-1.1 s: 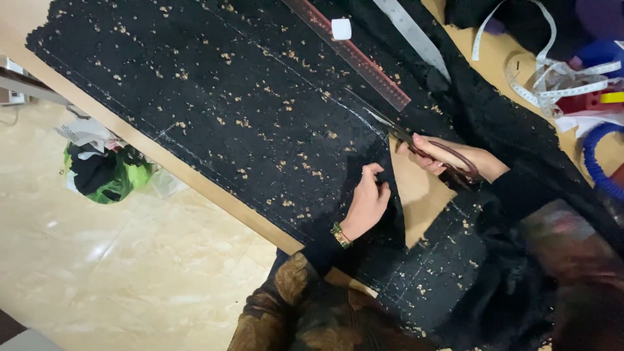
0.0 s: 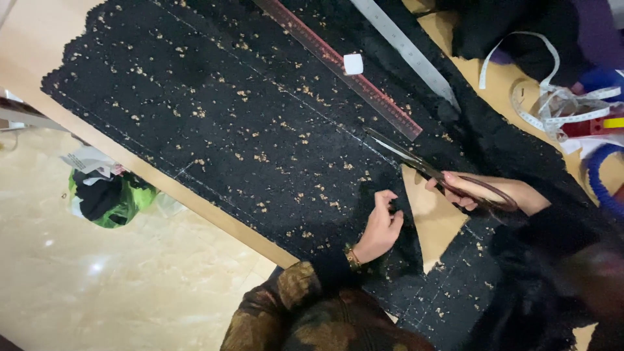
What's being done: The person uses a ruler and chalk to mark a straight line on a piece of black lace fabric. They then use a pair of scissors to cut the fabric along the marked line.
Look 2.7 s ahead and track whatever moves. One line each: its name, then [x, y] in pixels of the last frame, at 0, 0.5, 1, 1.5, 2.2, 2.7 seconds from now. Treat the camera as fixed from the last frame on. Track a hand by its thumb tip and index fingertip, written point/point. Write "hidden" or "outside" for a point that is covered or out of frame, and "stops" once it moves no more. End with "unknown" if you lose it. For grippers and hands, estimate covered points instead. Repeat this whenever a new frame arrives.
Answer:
large tailor's scissors with brown handles: [439, 177] [450, 186] [451, 190] [427, 164] [414, 155] [412, 155]
left hand: [401, 212]/[396, 199] [353, 208]/[346, 196] [378, 156]/[370, 153] [371, 160]/[367, 158] [372, 163]/[368, 160] [368, 163]/[362, 165]
right hand: [445, 177]/[426, 189] [462, 195]/[464, 218] [465, 194]/[436, 189] [425, 159]/[409, 169] [411, 149]/[405, 159] [405, 151]/[405, 169]

